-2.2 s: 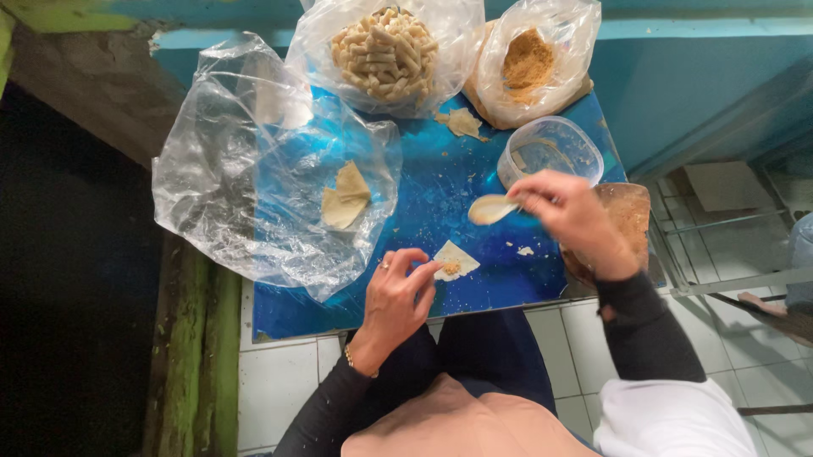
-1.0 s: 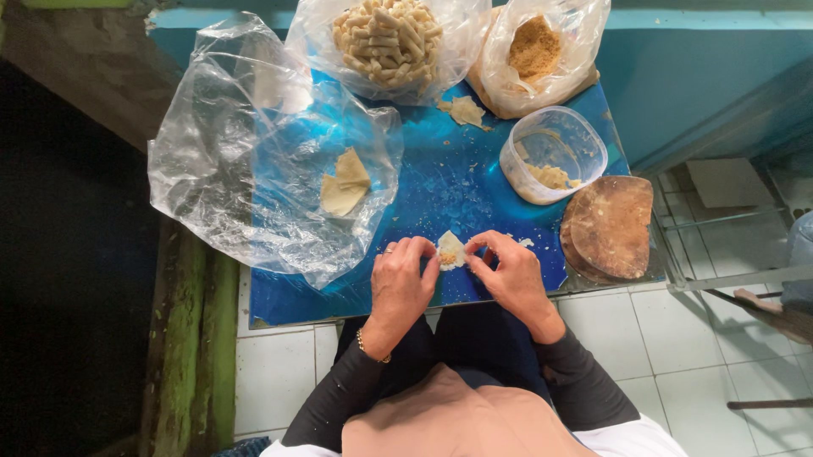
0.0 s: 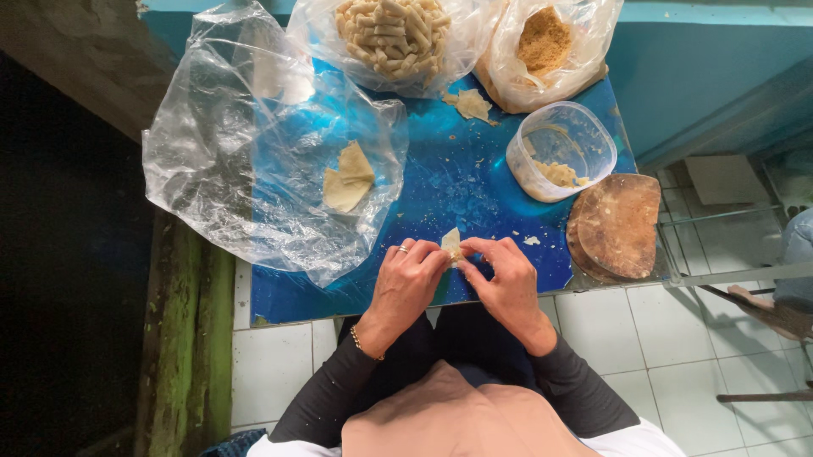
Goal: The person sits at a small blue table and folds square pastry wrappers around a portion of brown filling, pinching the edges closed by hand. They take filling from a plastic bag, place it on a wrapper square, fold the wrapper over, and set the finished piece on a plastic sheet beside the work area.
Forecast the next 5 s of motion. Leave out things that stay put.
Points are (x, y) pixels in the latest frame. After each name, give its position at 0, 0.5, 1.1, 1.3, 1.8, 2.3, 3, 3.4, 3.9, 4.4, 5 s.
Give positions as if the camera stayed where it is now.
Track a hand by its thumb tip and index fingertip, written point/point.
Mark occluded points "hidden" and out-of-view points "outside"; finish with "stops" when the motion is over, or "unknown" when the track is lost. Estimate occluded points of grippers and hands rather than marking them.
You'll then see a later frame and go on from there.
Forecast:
square pastry wrapper: hidden hidden hidden hidden hidden hidden hidden hidden (361, 162) (363, 156) (456, 223)
left hand: (443, 264)/(444, 257) (443, 251)/(441, 249) (444, 252)/(442, 251) (444, 256)/(442, 252) (436, 245)/(438, 238) (441, 243)/(440, 241) (442, 232)/(439, 230) (446, 230)/(442, 223) (442, 232)/(443, 227) (416, 252)/(418, 238) (441, 218)/(442, 210)
right hand: (460, 263)/(465, 243) (454, 255)/(455, 247) (452, 259)/(451, 251) (454, 249)/(457, 247) (451, 256)/(453, 249) (453, 247)/(455, 242) (448, 247)/(445, 217) (454, 35)/(450, 22) (368, 156)/(364, 149) (366, 148)/(370, 140) (471, 201)/(466, 197)

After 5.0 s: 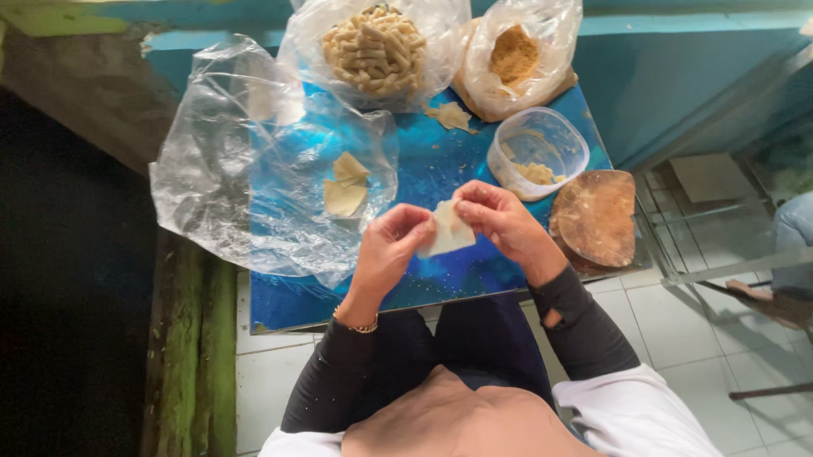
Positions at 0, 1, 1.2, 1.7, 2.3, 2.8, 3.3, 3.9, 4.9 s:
square pastry wrapper: (448, 228) (448, 258) stops
left hand: (433, 224)/(434, 217) (435, 279)/(435, 266) (441, 276)/(441, 266) (445, 277)/(443, 269) stops
right hand: (461, 207)/(456, 204) (450, 243)/(454, 236) (506, 196)/(516, 171) (522, 197)/(528, 181) (527, 192)/(538, 178) (471, 255)/(448, 241) (480, 259)/(449, 246) (505, 84)/(520, 77) (547, 65)/(545, 65)

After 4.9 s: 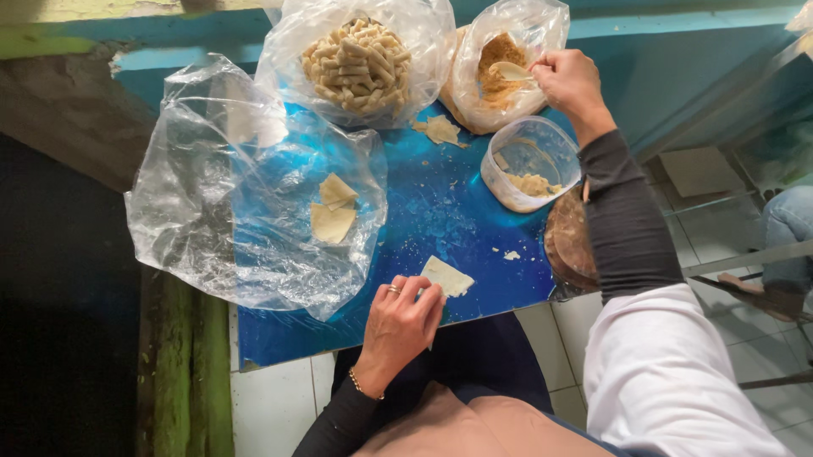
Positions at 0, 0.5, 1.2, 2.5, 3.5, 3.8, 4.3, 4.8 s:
white plastic spoon: (513, 72) (461, 256) (457, 268) (496, 90) stops
square pastry wrapper: (445, 278) (444, 276) (444, 275) (443, 273) (438, 264) stops
left hand: (441, 298)/(437, 292) (426, 285)/(428, 268) (434, 297)/(438, 280) (425, 283)/(418, 282) (432, 279)/(432, 279) stops
right hand: (535, 68)/(533, 68) (480, 243)/(476, 239) (487, 272)/(467, 256) (468, 273)/(474, 268) (446, 281)/(446, 276) (444, 274)/(444, 268) (441, 272)/(444, 267) (444, 264)/(444, 260)

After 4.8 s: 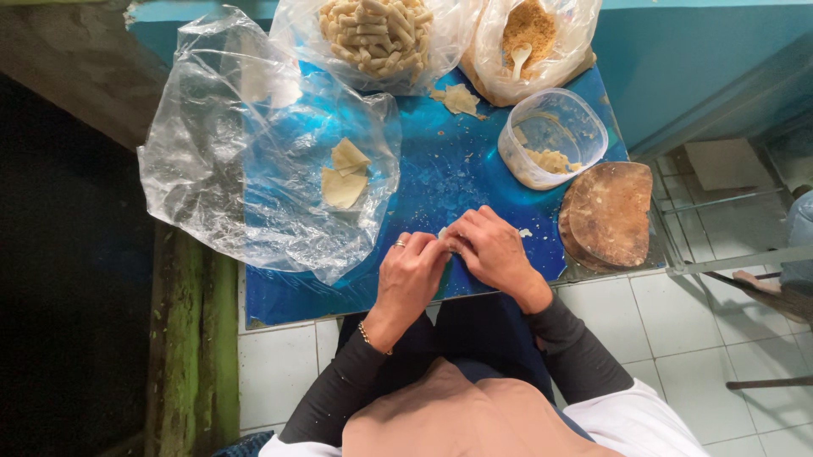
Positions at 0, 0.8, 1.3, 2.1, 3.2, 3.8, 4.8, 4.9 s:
square pastry wrapper: hidden hidden hidden hidden (445, 189) (445, 216) (440, 228) (446, 232)
torn pastry wrapper piece: (349, 155) (349, 155) (349, 155) (349, 155) (445, 189) (443, 223) (386, 243) (390, 243)
left hand: (441, 251)/(442, 249) (435, 243)/(441, 238) (440, 237)/(441, 231) (449, 230)/(441, 216) (432, 225)/(420, 199) (428, 219)/(436, 212) (371, 240)/(371, 221) (374, 240)/(374, 222)
right hand: (452, 241)/(452, 237) (453, 246)/(453, 232) (452, 243)/(449, 227) (366, 89)/(361, 84) (465, 172)/(449, 170) (440, 236)/(448, 215) (474, 247)/(451, 237) (477, 250)/(459, 238)

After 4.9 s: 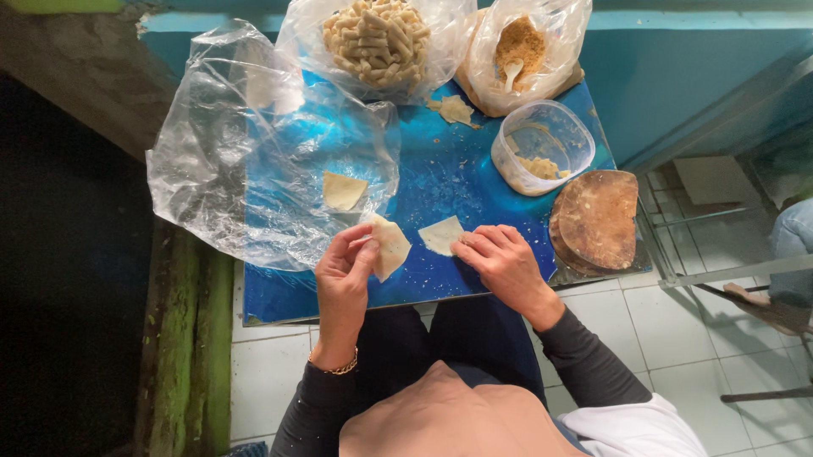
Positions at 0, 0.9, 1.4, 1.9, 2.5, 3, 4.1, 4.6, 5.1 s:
torn pastry wrapper piece: (387, 246) (459, 267) (454, 255) stops
left hand: (372, 244)/(372, 226) (443, 260)/(442, 248) (434, 258)/(433, 251) (433, 261)/(436, 251) (432, 258)/(434, 253) (432, 260)/(433, 255) (437, 262)/(440, 241) stops
right hand: (472, 256)/(455, 244) (466, 261)/(462, 252) (460, 250)/(459, 236) (532, 200)/(538, 175) (525, 196)/(525, 184) (531, 197)/(534, 191) (482, 234)/(454, 227) (535, 195)/(537, 181) (532, 196)/(534, 182)

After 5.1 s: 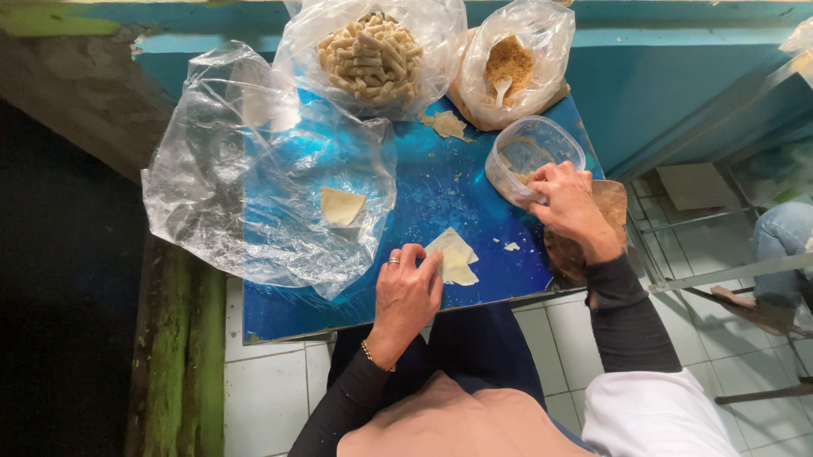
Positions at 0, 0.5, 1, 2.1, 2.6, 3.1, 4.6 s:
white plastic spoon: (502, 89) (502, 89) (502, 89) hidden (504, 93) (501, 159) hidden
left hand: (436, 273)/(438, 251) (439, 274)/(441, 253) (439, 275)/(441, 254) (432, 272)/(429, 266) (435, 273)/(433, 261) (430, 268)/(434, 253) (425, 291)/(415, 272)
right hand: (527, 206)/(528, 193) (490, 252)/(465, 239) (484, 259)/(457, 251) (496, 100)/(516, 88) (516, 87)/(510, 87) (524, 157)/(521, 155) (514, 68)/(524, 66)

